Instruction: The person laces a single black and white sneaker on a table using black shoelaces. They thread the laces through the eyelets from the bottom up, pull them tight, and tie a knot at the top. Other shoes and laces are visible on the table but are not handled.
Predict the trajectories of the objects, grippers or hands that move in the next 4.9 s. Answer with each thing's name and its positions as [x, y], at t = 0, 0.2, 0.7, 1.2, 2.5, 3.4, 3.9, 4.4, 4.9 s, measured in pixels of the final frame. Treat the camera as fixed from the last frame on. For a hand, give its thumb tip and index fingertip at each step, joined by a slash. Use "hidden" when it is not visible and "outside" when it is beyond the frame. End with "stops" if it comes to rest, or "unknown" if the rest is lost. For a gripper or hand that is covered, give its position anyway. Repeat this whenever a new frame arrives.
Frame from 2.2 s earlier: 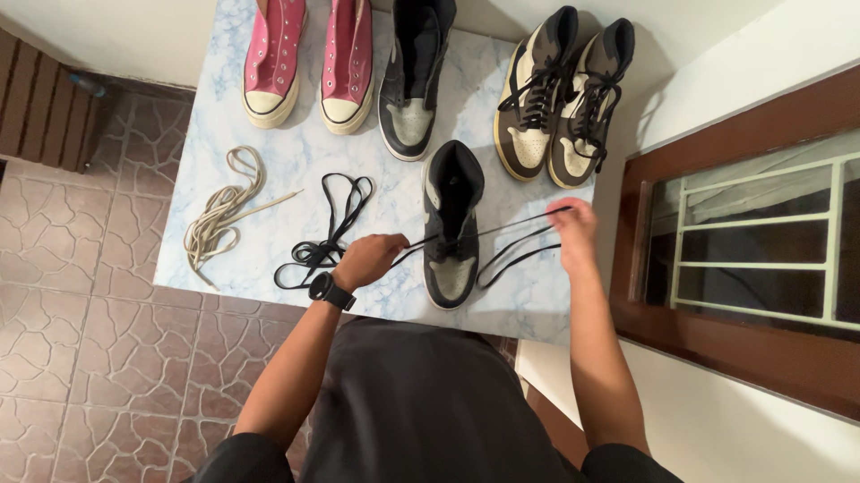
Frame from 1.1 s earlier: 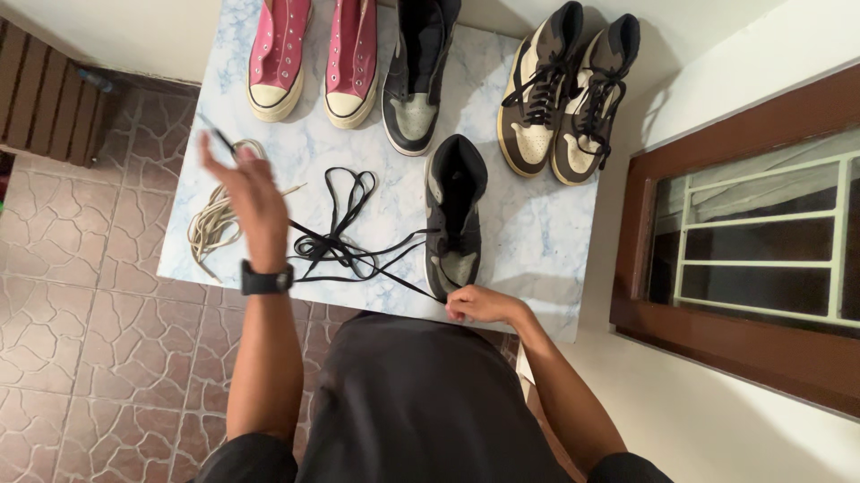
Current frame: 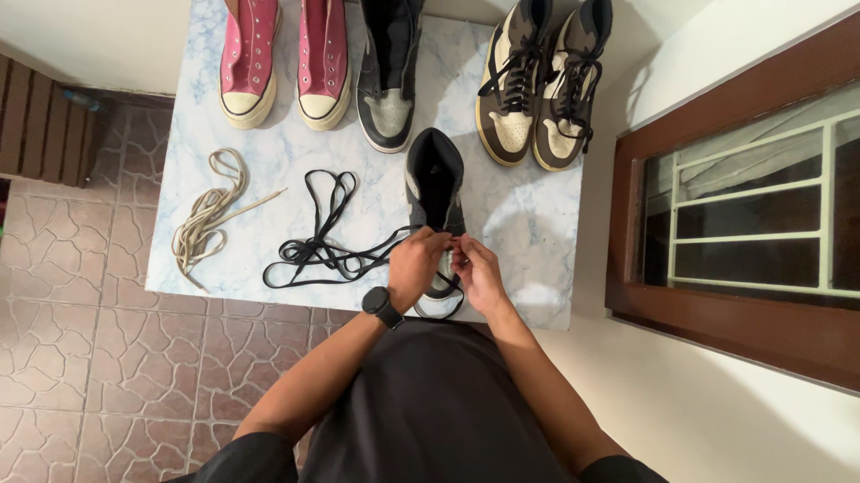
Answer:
black shoelace: [427, 258] [439, 263] [432, 261] [433, 259] [437, 256] [443, 242] [472, 223] [447, 240] [440, 233]
left hand: [444, 243]/[448, 236] [434, 226]/[433, 225] [438, 222]/[432, 225] [442, 225]/[442, 219] [444, 224]/[440, 205] [407, 239]/[401, 226] [406, 236]/[406, 238] [423, 234]/[419, 230] [400, 229]/[411, 223]
right hand: [466, 239]/[457, 244] [459, 233]/[458, 234] [443, 226]/[456, 220] [445, 227]/[456, 222] [470, 213]/[469, 213] [463, 226]/[468, 212] [633, 210]/[633, 202] [464, 226]/[468, 222] [472, 221]/[477, 222]

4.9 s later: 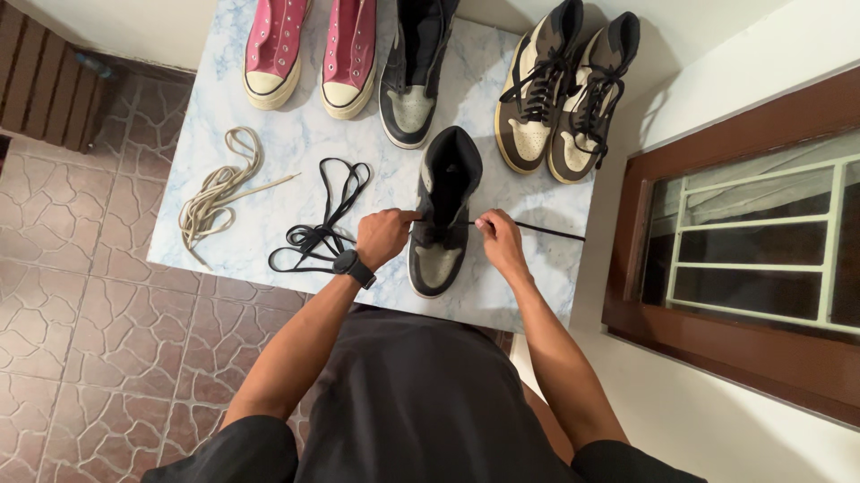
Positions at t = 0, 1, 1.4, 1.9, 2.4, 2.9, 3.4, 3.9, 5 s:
black shoelace: [445, 231] [456, 246] [450, 219] [435, 220] [474, 241] [489, 247] [477, 244] [446, 233] [442, 232]
left hand: [405, 223]/[417, 218] [458, 236]/[457, 233] [338, 163]/[345, 171] [197, 158]/[186, 149] [470, 268]/[476, 262] [453, 290]/[454, 287] [434, 273]/[437, 269] [426, 223]/[425, 211] [430, 219]/[428, 213]
right hand: [478, 221]/[482, 223] [465, 255]/[459, 258] [591, 231]/[566, 233] [582, 242]/[581, 224] [535, 204]/[519, 204] [621, 197]/[610, 197] [540, 190]/[537, 188] [446, 213]/[445, 212] [452, 223]/[445, 195]

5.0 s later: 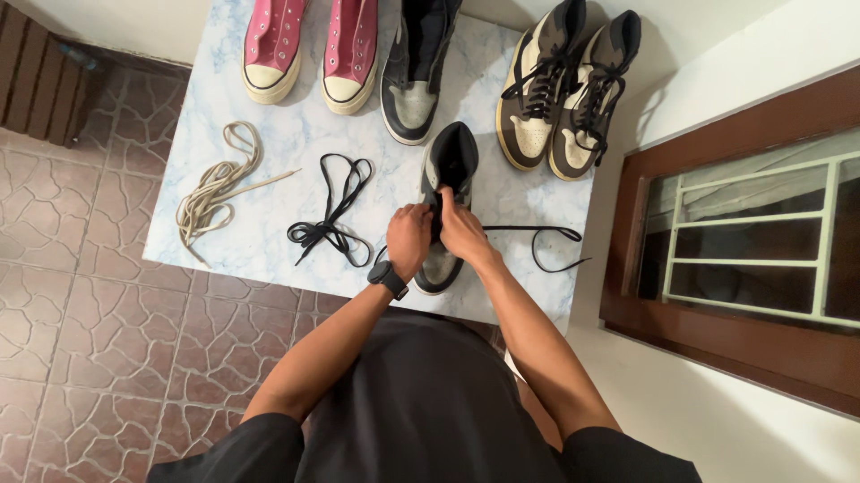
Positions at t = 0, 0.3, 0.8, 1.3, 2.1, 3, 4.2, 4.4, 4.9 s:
black shoelace: [441, 228] [440, 226] [442, 229] [437, 214] [446, 226] [444, 226] [474, 218] [482, 220] [467, 236]
left hand: [429, 214]/[428, 209] [430, 213]/[427, 209] [429, 214]/[425, 214] [237, 220]/[237, 200] [431, 213]/[422, 214] [415, 219]/[409, 198] [472, 229]/[474, 206] [477, 232]/[477, 223] [471, 259]/[475, 250]
right hand: [451, 219]/[445, 191] [448, 213]/[442, 190] [446, 213]/[440, 193] [485, 222]/[479, 203] [469, 224]/[463, 213] [464, 233]/[469, 229] [488, 211]/[494, 207] [513, 207]/[517, 203] [535, 206]/[512, 203]

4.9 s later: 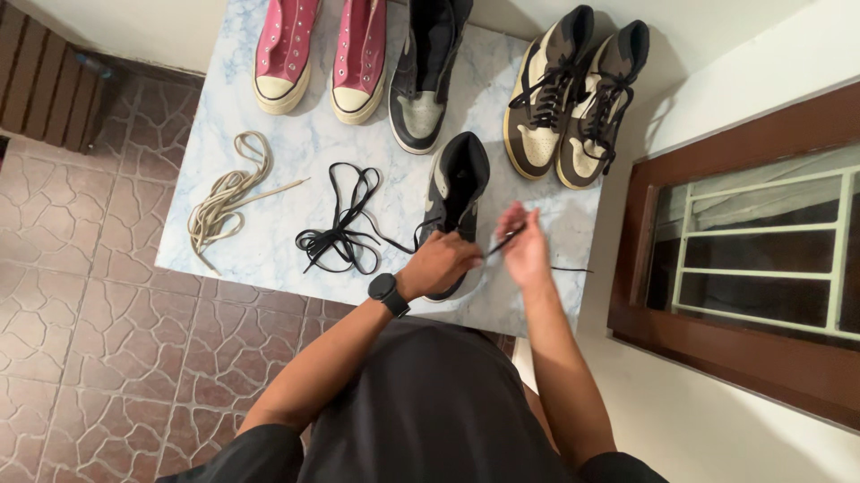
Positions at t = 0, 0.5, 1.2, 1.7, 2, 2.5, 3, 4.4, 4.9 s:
black shoelace: [470, 241] [447, 237] [437, 247] [442, 247] [444, 246] [441, 243] [440, 243] [439, 239] [454, 227]
left hand: [474, 265]/[477, 256] [439, 223]/[446, 201] [422, 225]/[403, 209] [456, 260]/[450, 237] [439, 231]/[440, 229] [448, 217]/[443, 218] [448, 212]/[448, 218] [444, 215]/[446, 211] [401, 225]/[407, 210]
right hand: [538, 211]/[516, 209] [461, 231]/[449, 231] [441, 255]/[437, 248] [454, 244]/[453, 244] [464, 236]/[462, 236] [451, 223]/[462, 217] [453, 222]/[461, 216] [459, 216]/[457, 216] [567, 202]/[561, 205]

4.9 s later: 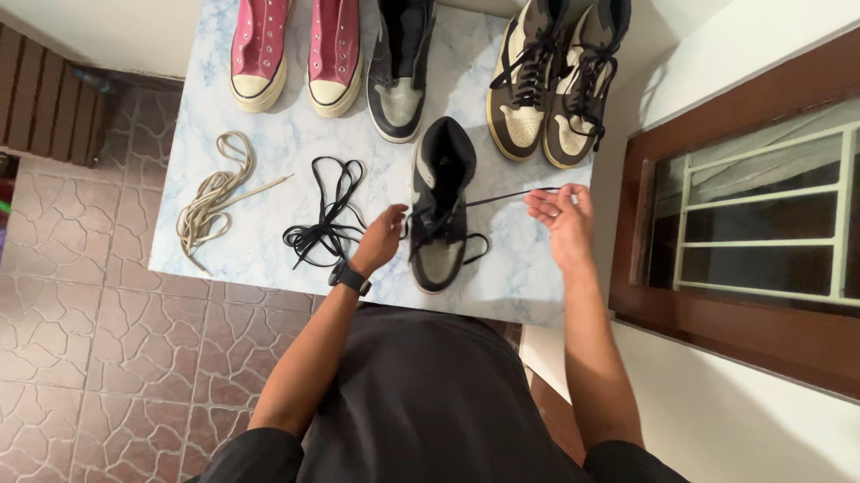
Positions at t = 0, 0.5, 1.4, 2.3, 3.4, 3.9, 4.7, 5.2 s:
black shoelace: [450, 219] [445, 237] [443, 237] [445, 232] [457, 218] [452, 218] [445, 222] [444, 223]
left hand: [398, 220]/[403, 205] [426, 274]/[418, 268] [437, 293]/[436, 297] [442, 263]/[448, 271] [410, 225]/[411, 216] [411, 214]/[410, 214] [423, 212]/[424, 211] [411, 216]/[424, 211]
right hand: [564, 187]/[558, 190] [468, 271]/[473, 278] [456, 268]/[460, 277] [465, 216]/[466, 205] [570, 214]/[584, 203] [517, 201]/[519, 200] [460, 210]/[464, 208] [467, 208]/[470, 208]

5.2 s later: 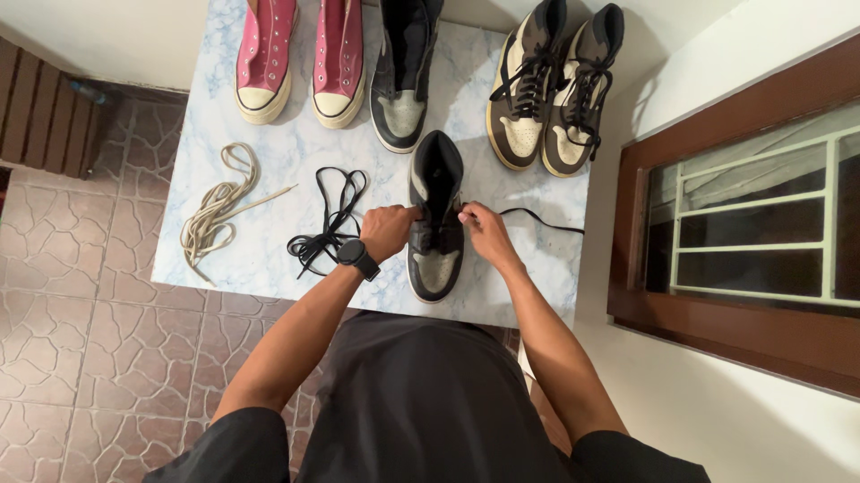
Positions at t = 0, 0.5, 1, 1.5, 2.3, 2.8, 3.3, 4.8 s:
black shoelace: [438, 228] [437, 228] [457, 242] [481, 219] [456, 231] [478, 247] [469, 239] [443, 232]
left hand: [406, 221]/[418, 216] [414, 232]/[415, 232] [459, 225]/[459, 210] [404, 195]/[403, 213] [463, 261]/[468, 255] [463, 283]/[459, 284] [437, 263]/[436, 262] [438, 221]/[424, 212]
right hand: [460, 213]/[464, 214] [466, 227]/[470, 214] [470, 275]/[469, 278] [667, 226]/[634, 225] [496, 240]/[463, 236] [602, 192]/[590, 193] [543, 182]/[537, 181] [440, 210]/[436, 211]

